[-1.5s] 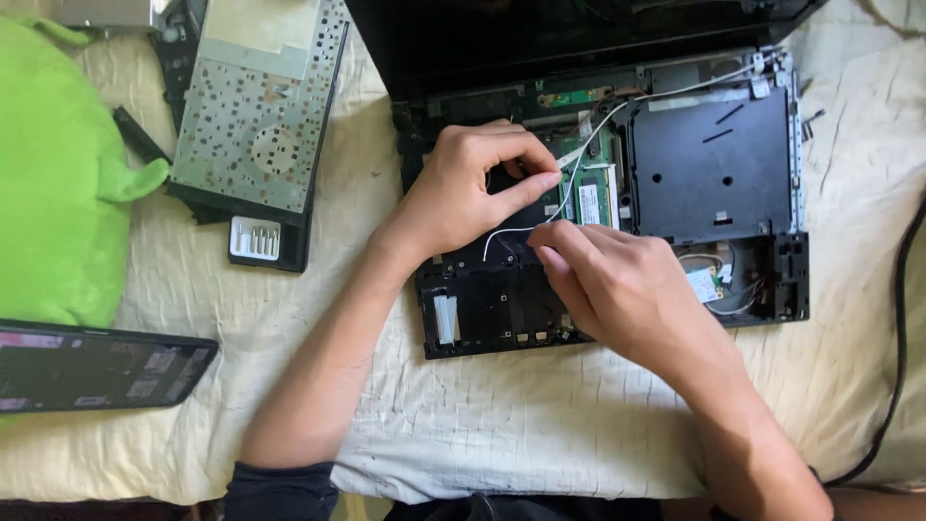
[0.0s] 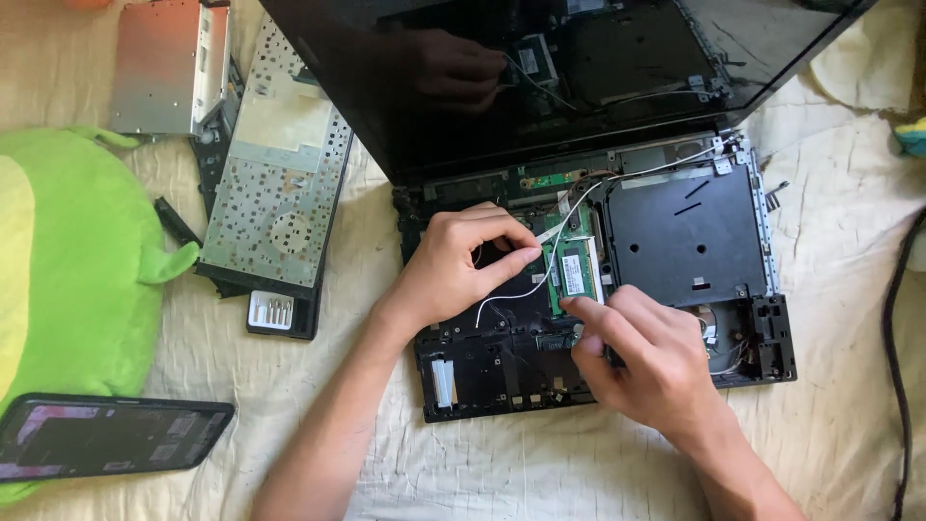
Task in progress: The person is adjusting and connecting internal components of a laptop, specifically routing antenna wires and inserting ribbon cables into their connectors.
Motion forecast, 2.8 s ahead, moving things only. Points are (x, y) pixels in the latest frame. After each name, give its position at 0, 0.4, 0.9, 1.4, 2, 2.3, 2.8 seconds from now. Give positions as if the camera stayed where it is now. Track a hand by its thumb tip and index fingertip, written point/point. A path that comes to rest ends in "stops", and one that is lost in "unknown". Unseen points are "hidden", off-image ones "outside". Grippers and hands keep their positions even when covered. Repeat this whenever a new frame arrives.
left hand: (539, 254)/(537, 249) (538, 254)/(536, 250) (534, 252)/(531, 253) (533, 256)/(530, 257) (533, 258)/(532, 258) (537, 262)/(534, 259) (539, 304)/(533, 284)
right hand: (599, 317)/(572, 303) (577, 321)/(553, 311) (566, 323)/(558, 315) (566, 333)/(555, 323) (570, 311)/(565, 295) (579, 294)/(578, 276) (577, 298)/(610, 305)

